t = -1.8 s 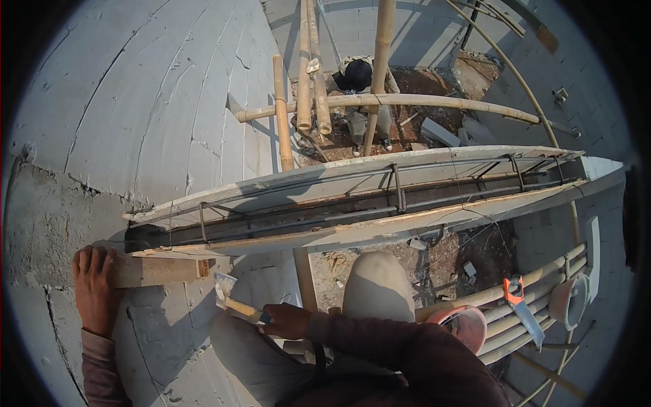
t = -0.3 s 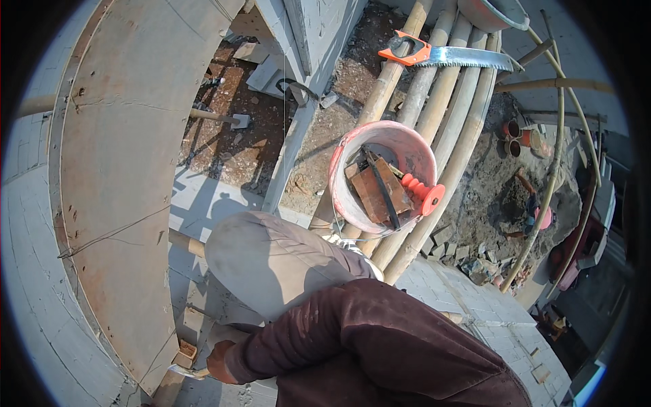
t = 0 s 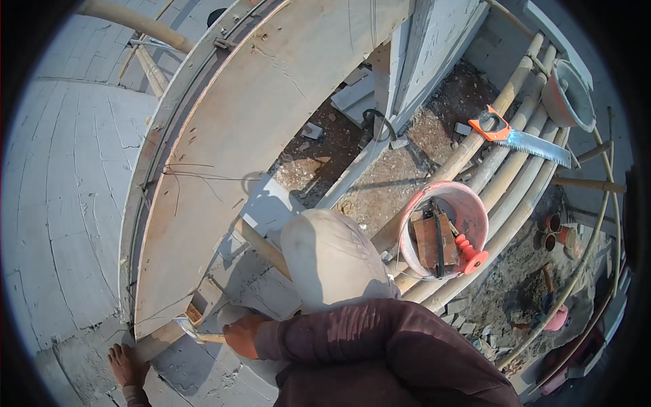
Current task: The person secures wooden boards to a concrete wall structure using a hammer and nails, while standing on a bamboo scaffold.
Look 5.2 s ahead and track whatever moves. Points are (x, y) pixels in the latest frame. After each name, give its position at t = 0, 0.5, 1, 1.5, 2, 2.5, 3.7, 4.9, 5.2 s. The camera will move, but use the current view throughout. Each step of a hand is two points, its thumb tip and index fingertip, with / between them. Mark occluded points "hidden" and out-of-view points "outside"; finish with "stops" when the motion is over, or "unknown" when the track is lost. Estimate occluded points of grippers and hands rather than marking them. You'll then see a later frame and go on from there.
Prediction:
hatchet hammer with taped wooden handle: (206, 337) (226, 326) (220, 318) (215, 332) (220, 364) (249, 361) (294, 328) (285, 327) (288, 325)
left hand: (143, 361)/(128, 351) (149, 359)/(130, 345) (141, 355)/(124, 343) (141, 351)/(124, 346) (224, 378)/(222, 361) (238, 357)/(254, 337) (267, 313)/(285, 302) (245, 312)/(265, 303) (248, 310)/(267, 301)
right hand: (239, 343)/(235, 332) (252, 339)/(250, 318) (248, 330)/(245, 313) (251, 339)/(251, 329) (273, 383)/(258, 358) (414, 229)/(421, 224) (431, 200)/(432, 191) (420, 209)/(424, 203) (419, 207)/(422, 202)

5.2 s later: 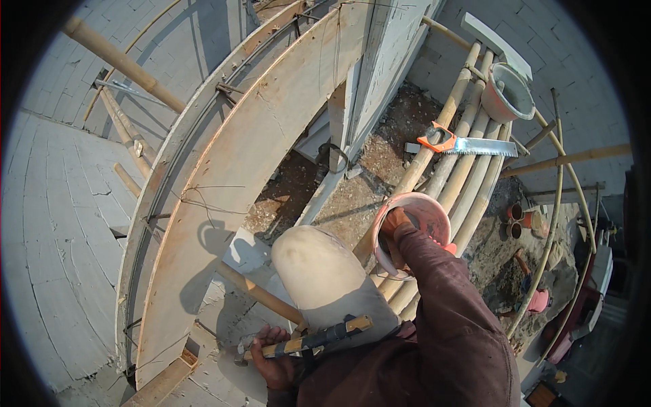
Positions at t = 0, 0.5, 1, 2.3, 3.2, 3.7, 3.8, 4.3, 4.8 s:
hatchet hammer with taped wooden handle: (291, 346) (296, 347) (298, 345) (298, 345) (300, 342) (293, 341) (287, 342) (263, 361) (247, 380)
small metal nail: hidden hidden hidden hidden hidden hidden hidden (240, 294) (236, 351)
left hand: (251, 340)/(266, 328) (256, 343)/(273, 332) (258, 343)/(275, 331) (259, 342)/(276, 331) (262, 341)/(278, 331) (255, 341)/(268, 328) (250, 344)/(261, 330) (236, 356)/(240, 338) (228, 373)/(225, 344)
right hand: (382, 223)/(384, 218) (385, 224)/(387, 219) (389, 224)/(391, 221) (389, 223)/(390, 220) (390, 225)/(388, 222) (399, 224)/(399, 217) (404, 218)/(403, 213) (254, 303)/(242, 289) (244, 358)/(238, 343)

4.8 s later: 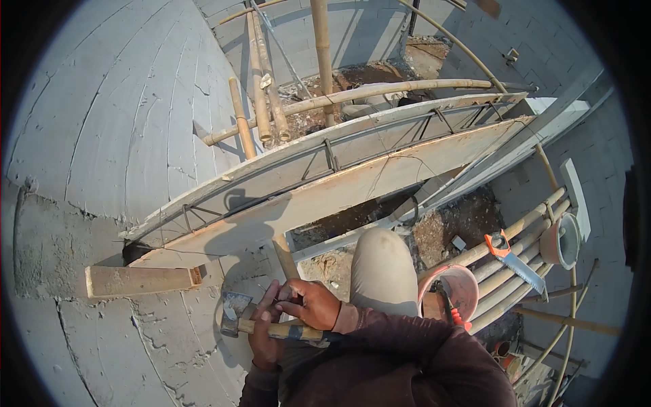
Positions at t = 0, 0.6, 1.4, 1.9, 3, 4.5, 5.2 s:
hatchet hammer with taped wooden handle: (273, 330) (276, 292) (280, 304) (228, 281) (235, 288) (252, 287) (250, 294)
small metal nail: (279, 299) (260, 322) (182, 272) stops
left hand: (264, 313)/(274, 287) (258, 320)/(262, 307) (183, 274)/(187, 266) (182, 273)/(185, 266) (174, 290)/(178, 283) (113, 290)/(107, 259) (115, 296)/(107, 259)
right hand: (281, 310)/(285, 294) (301, 325)/(302, 312) (278, 321)/(271, 302) (241, 300)/(240, 282) (240, 305)/(241, 291) (229, 299)/(231, 287) (223, 303)/(224, 286)

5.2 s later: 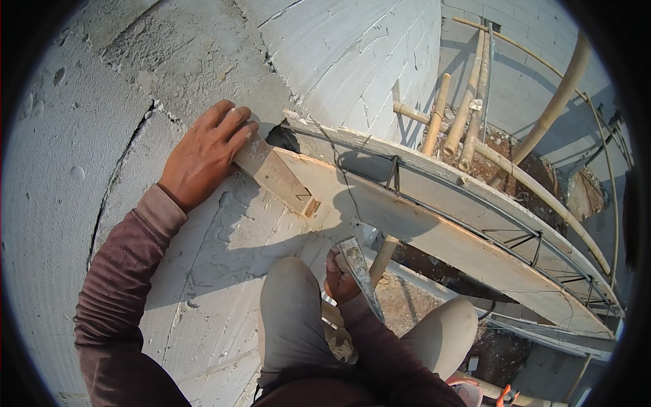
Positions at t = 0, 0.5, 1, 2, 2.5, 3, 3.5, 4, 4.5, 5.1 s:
hatchet hammer with taped wooden handle: (352, 273) (364, 284) (320, 228) (308, 239) (313, 233) (344, 274) (356, 259) (321, 231) (336, 276) (344, 245)
left hand: (224, 161)/(254, 123) (226, 156)/(257, 121) (231, 152)/(258, 118) (227, 152)/(251, 121) (229, 154)/(252, 124) (229, 153)/(252, 123) (235, 151)/(258, 121) (233, 151)/(254, 121) (226, 160)/(245, 113) (229, 158)/(249, 116)
right hand: (322, 258)/(334, 244) (331, 256)/(340, 244) (321, 252)/(335, 244) (310, 261)/(323, 256) (317, 256)/(331, 247) (320, 254)/(333, 243) (324, 251)/(336, 243) (322, 254)/(336, 254) (343, 300)/(356, 294) (342, 270)/(355, 264)

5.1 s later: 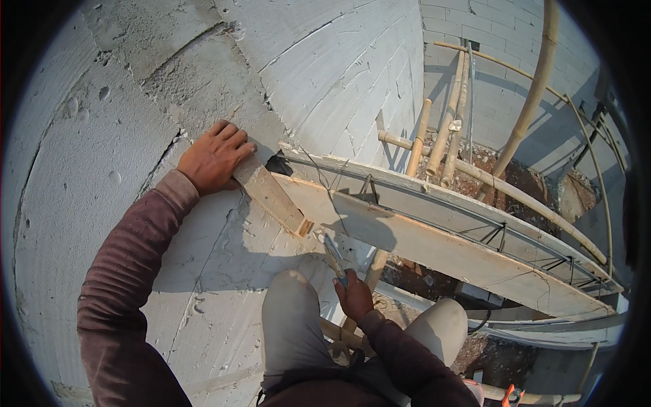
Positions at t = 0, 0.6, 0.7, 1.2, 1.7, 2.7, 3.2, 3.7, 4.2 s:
hatchet hammer with taped wooden handle: (334, 259) (313, 243) (311, 245) (312, 245) (314, 251) (325, 293) (365, 299) (356, 305) (360, 306)
left hand: (234, 182)/(251, 147) (236, 180)/(253, 148) (234, 180)/(251, 147) (238, 178)/(254, 145) (235, 181)/(251, 147) (356, 301)/(355, 274) (379, 299)/(376, 300) (371, 305)/(367, 307) (374, 306)/(370, 308)
right hand: (333, 281)/(344, 277) (312, 265)/(322, 260) (310, 263)/(320, 259) (311, 261)/(321, 260) (322, 274)/(336, 271) (339, 319)/(348, 305) (490, 396)/(486, 400) (438, 389)/(444, 386) (447, 386)/(449, 386)

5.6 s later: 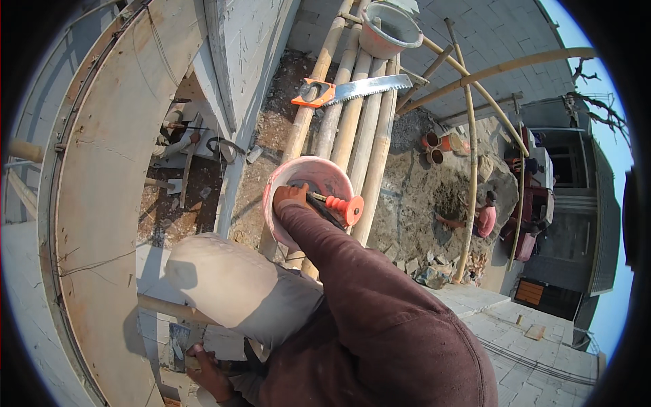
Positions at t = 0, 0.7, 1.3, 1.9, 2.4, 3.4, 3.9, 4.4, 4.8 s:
hatchet hammer with taped wooden handle: (199, 358) (199, 363) (195, 357) (201, 359) outside outside outside outside outside
small metal nail: hidden hidden hidden hidden (134, 366) outside outside hidden hidden
left hand: (195, 346)/(201, 345) (198, 352)/(203, 350) (190, 347)/(198, 342) (195, 356)/(198, 345) outside/(159, 392) outside outside unknown
right hand: (282, 194)/(283, 196) (288, 206)/(288, 193) (294, 189)/(295, 180) (297, 222)/(277, 203) (135, 363)/(125, 353) outside outside outside outside

